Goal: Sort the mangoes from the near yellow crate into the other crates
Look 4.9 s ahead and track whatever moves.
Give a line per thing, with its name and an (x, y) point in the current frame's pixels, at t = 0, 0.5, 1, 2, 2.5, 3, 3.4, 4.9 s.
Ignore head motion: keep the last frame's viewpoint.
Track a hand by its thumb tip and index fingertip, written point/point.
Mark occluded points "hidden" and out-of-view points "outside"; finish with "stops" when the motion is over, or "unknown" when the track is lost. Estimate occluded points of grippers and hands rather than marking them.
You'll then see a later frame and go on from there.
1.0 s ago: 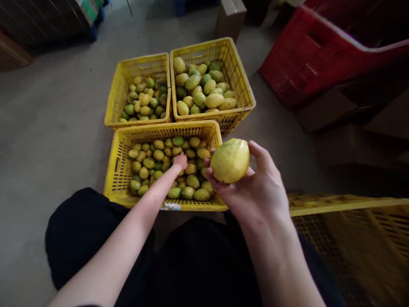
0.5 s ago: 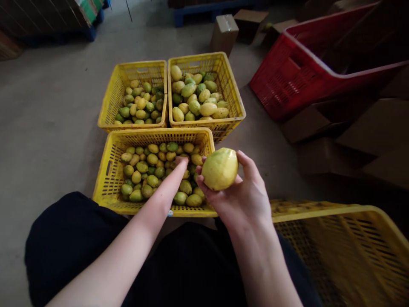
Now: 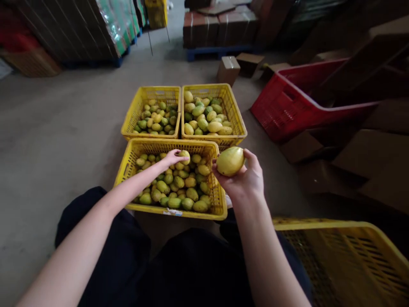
large yellow mango: (230, 161) (159, 166) (163, 158) (157, 169) (161, 168) (166, 162) (173, 157) (159, 156)
small yellow mango: hidden (144, 157) (143, 150) (141, 159) (142, 160) (147, 157) (153, 157) (138, 151)
right hand: (242, 147)/(231, 149) (154, 165)/(160, 156) (151, 167)/(162, 144) (156, 153)/(149, 161) (163, 155)/(150, 163) (162, 153)/(172, 150) (161, 163)/(182, 147) (156, 149)/(161, 149)

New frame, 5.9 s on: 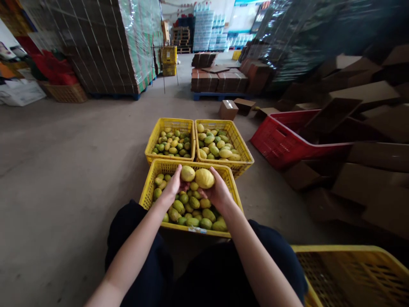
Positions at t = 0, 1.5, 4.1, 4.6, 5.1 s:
large yellow mango: (204, 178) (213, 168) (198, 199) (213, 145) hidden
right hand: (208, 164)/(200, 176) (209, 174)/(217, 156) (196, 191)/(198, 194) (219, 148)/(215, 150) (201, 194)/(202, 189)

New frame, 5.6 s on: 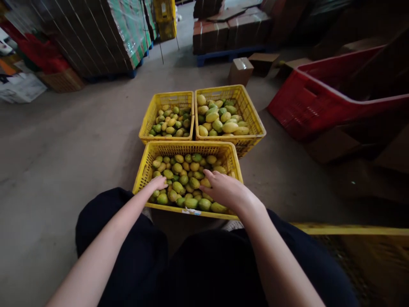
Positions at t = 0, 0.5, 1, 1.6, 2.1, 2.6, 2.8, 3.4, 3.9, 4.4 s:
yellow-green mango: hidden hidden (197, 165) (219, 163) (226, 162) (210, 157) (204, 151) (187, 160) (192, 162) (190, 157)
green mango: hidden hidden hidden hidden hidden (178, 175) (172, 155) (169, 159) (168, 159) (173, 154)
left hand: (167, 185)/(166, 181) (183, 192)/(179, 182) (196, 152)/(200, 164) (179, 182)/(180, 177) unknown
right hand: (201, 185)/(204, 176) (215, 177)/(217, 169) (199, 180)/(204, 157) (211, 167)/(220, 161) (217, 163)/(225, 161) (204, 160)/(211, 153) (196, 155)/(210, 143) (189, 146)/(185, 154) (194, 157)/(187, 150) (192, 139)/(189, 140)

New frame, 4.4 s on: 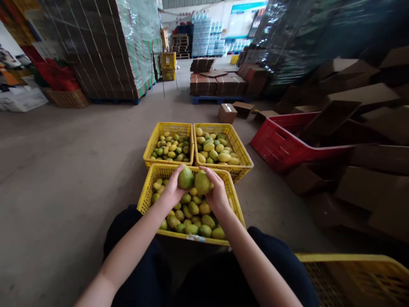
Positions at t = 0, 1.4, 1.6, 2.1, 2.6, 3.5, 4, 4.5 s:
yellow-green mango: (203, 182) (218, 184) (219, 184) (215, 184) (207, 183) (194, 182) (198, 180) (199, 184)
green mango: (185, 178) (182, 185) (183, 185) (180, 185) (174, 185) (173, 181) (176, 179) (185, 182)
left hand: (183, 165)/(187, 168) (180, 170)/(186, 170) (181, 170)/(186, 171) (179, 170)/(184, 170) (171, 170)/(176, 172) (166, 175)/(174, 172) (168, 166)/(176, 168) (181, 170)/(190, 174)
right hand: (206, 168)/(202, 168) (220, 173)/(215, 173) (220, 173)/(215, 172) (215, 173)/(211, 172) unknown

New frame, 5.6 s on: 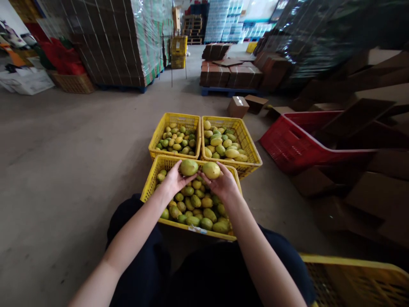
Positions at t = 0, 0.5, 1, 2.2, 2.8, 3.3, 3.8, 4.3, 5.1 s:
yellow-green mango: (212, 171) (209, 171) (207, 171) (205, 169) (210, 175) (209, 179) (211, 177) (212, 175) (213, 173)
green mango: (189, 168) (189, 168) (188, 169) (182, 171) (183, 169) (181, 165) (181, 165) (184, 166) (181, 166)
left hand: (181, 160)/(189, 160) (182, 161)/(191, 161) (183, 160)/(191, 161) (173, 159)/(184, 159) (178, 158)/(186, 158) (177, 155)/(187, 157) stops

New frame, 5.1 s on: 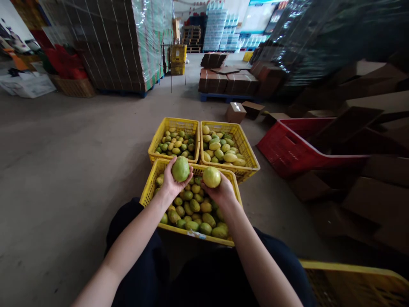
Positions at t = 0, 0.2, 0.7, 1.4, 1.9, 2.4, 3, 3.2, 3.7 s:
yellow-green mango: (212, 177) (210, 177) (209, 177) (202, 171) (193, 170) (180, 170) (183, 171) (185, 171) (181, 168)
green mango: (180, 170) (181, 170) (182, 171) (190, 178) (183, 185) (206, 174) (201, 174) stops
left hand: (177, 158)/(186, 159) (180, 163)/(189, 159) (179, 159)/(183, 155) (184, 166)/(190, 161) (182, 164)/(193, 164) (172, 156)/(182, 160) (176, 157)/(186, 159) stops
right hand: (214, 169)/(212, 169) (209, 167)/(210, 167) (210, 166)/(210, 166) (204, 167)/(203, 161) (177, 198)/(183, 171) (196, 182)/(211, 163) (193, 181)/(206, 165) (203, 167)/(203, 166) (206, 166)/(203, 165)

